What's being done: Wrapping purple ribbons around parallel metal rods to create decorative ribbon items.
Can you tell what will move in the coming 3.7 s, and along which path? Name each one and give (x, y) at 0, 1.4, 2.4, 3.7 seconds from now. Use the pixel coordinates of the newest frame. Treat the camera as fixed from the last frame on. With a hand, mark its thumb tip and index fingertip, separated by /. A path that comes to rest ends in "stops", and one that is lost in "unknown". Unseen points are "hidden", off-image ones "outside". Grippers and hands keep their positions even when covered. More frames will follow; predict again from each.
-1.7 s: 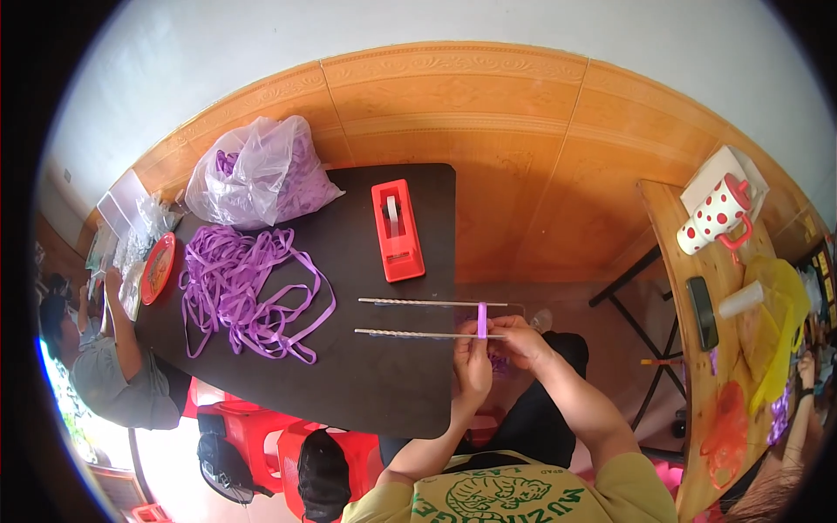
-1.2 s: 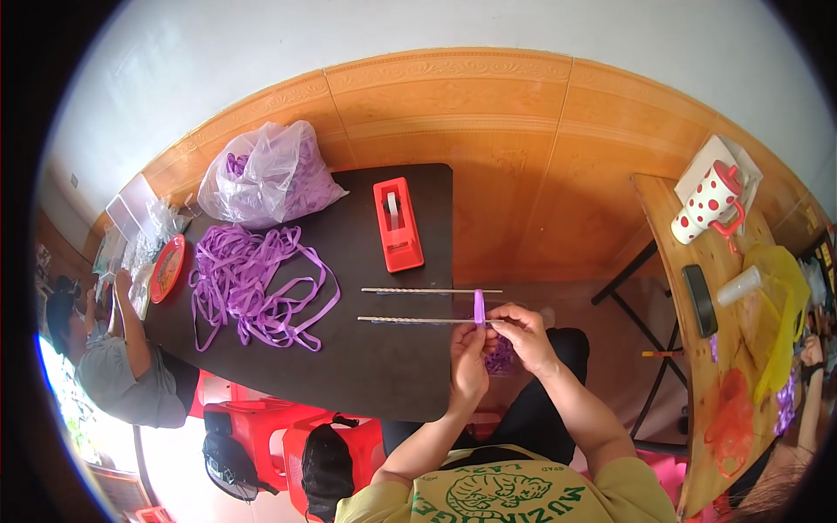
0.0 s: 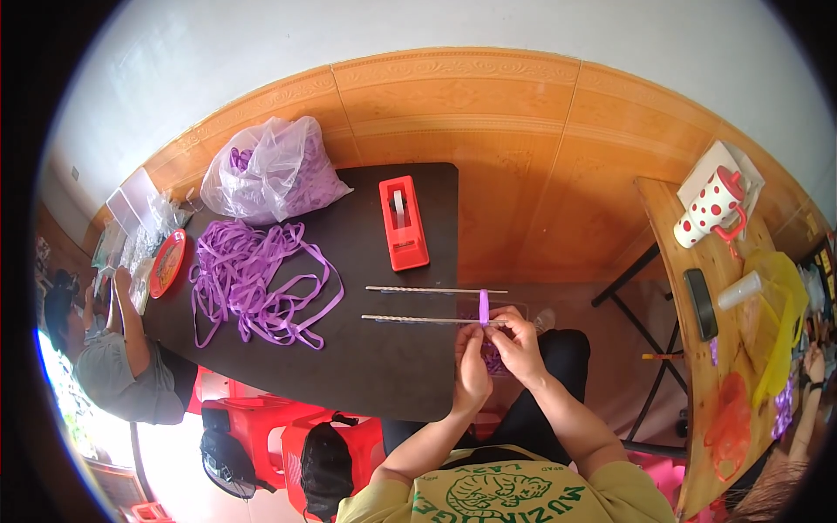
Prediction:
right hand: (488, 330)/(490, 330) (508, 324)/(500, 314) (485, 310)/(486, 315) (461, 251)/(461, 258)

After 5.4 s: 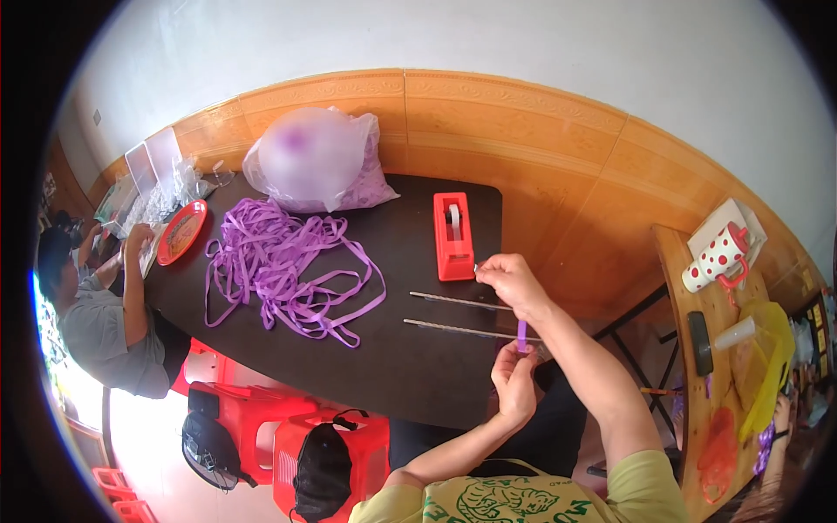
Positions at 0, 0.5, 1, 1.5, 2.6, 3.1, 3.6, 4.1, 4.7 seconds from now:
left hand: (529, 353)/(527, 341) (505, 340)/(520, 341) (502, 334)/(518, 339) (516, 343)/(521, 347) (521, 342)/(523, 348) (518, 344)/(523, 346) (516, 345)/(522, 351) (520, 345)/(523, 350) (522, 349)/(525, 355)
right hand: (477, 276)/(479, 281) (528, 328)/(529, 329) (521, 327)/(520, 329) (517, 325)/(531, 328) (506, 301)/(535, 328) (512, 316)/(536, 328) (521, 324)/(533, 326) (513, 313)/(536, 325) (514, 319)/(536, 328)

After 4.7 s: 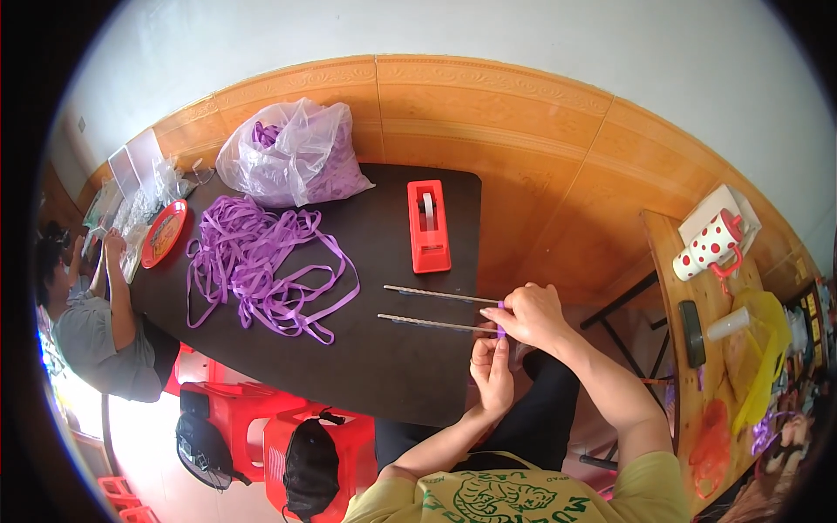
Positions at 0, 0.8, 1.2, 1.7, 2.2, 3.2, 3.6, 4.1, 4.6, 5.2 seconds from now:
right hand: (494, 311)/(518, 320) (490, 296)/(515, 320) (487, 297)/(511, 316) (494, 303)/(520, 320) (522, 296)/(508, 317) (516, 320)/(518, 323) (516, 318)/(516, 322) (513, 319)/(519, 326) (492, 319)/(506, 322) (496, 315)/(499, 316)

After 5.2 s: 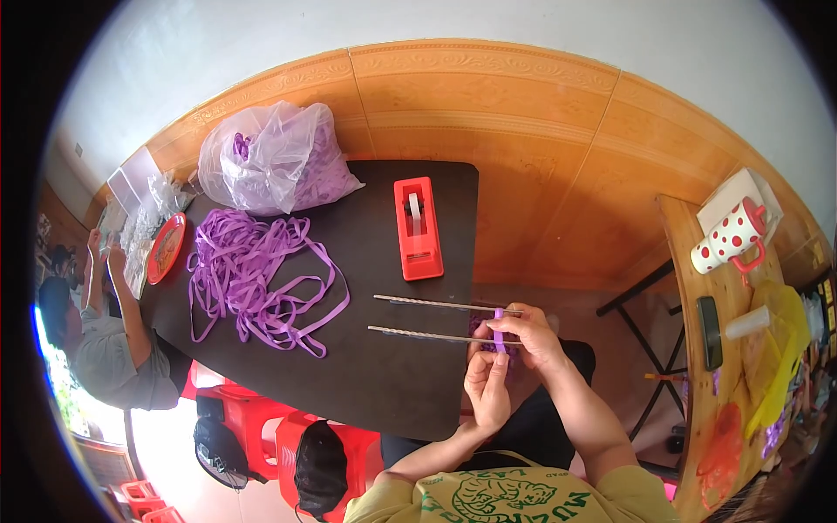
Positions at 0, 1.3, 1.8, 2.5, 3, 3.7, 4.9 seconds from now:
right hand: (495, 321)/(499, 322) (494, 327)/(486, 330) (517, 298)/(498, 324) (518, 297)/(482, 335) (538, 321)/(535, 326) (517, 319)/(513, 324) (504, 320)/(506, 320)

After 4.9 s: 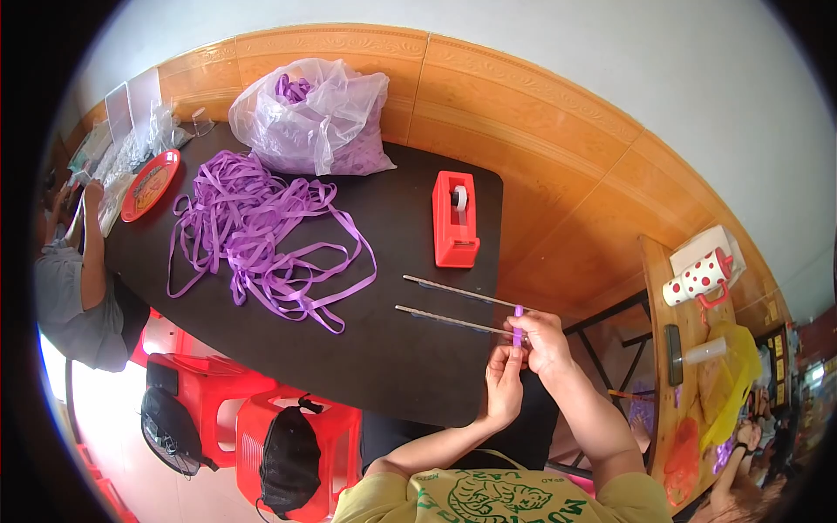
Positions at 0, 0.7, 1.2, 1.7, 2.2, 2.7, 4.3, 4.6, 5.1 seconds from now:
left hand: (516, 349)/(524, 357) (515, 348)/(520, 357) (516, 348)/(521, 358) (518, 349)/(521, 358) (515, 349)/(519, 353) (513, 349)/(517, 350) (516, 362)/(519, 355) (532, 389)/(535, 385) (513, 428)/(515, 425)
right hand: (512, 318)/(513, 319) (529, 314)/(517, 308) (515, 317)/(515, 323) (517, 313)/(522, 316) (539, 305)/(531, 304) (533, 323)/(530, 319) (513, 313)/(516, 295) (513, 313)/(518, 295) (525, 319)/(524, 316)

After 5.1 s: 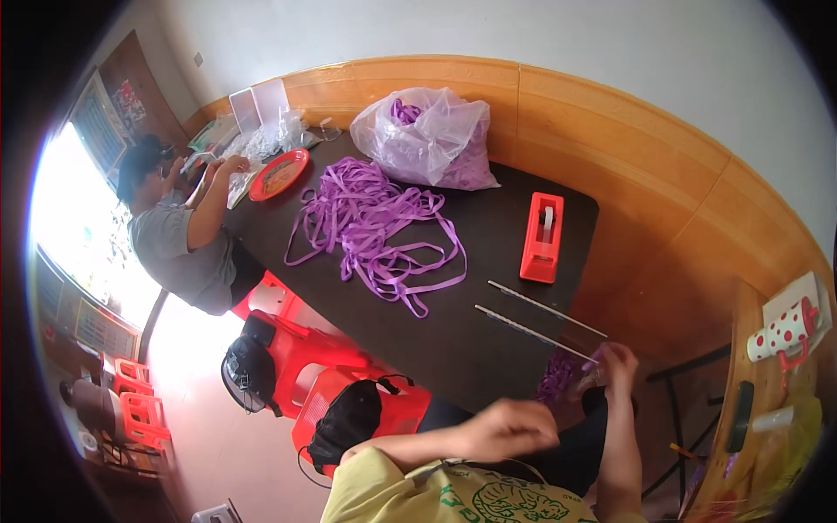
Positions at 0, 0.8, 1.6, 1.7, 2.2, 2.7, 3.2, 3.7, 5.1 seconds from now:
purple ribbon: hidden (487, 315) (560, 354) (558, 351) (614, 417) (617, 414) (585, 411) (599, 380) (570, 379)
left hand: (545, 437)/(550, 435) (508, 358)/(515, 350) (444, 299)/(452, 292) (419, 274)/(427, 266) (567, 432)/(598, 394) (587, 430)/(595, 428) (582, 418)/(593, 406) (584, 396)/(593, 394) (586, 364)/(587, 361)
right hand: (609, 348)/(610, 346) (536, 382)/(534, 351) (667, 412)/(667, 412) (675, 418)/(676, 418) (630, 423)/(630, 421) (647, 400)/(646, 400) (593, 417)/(590, 393) (614, 372)/(615, 365) (547, 411)/(543, 408)

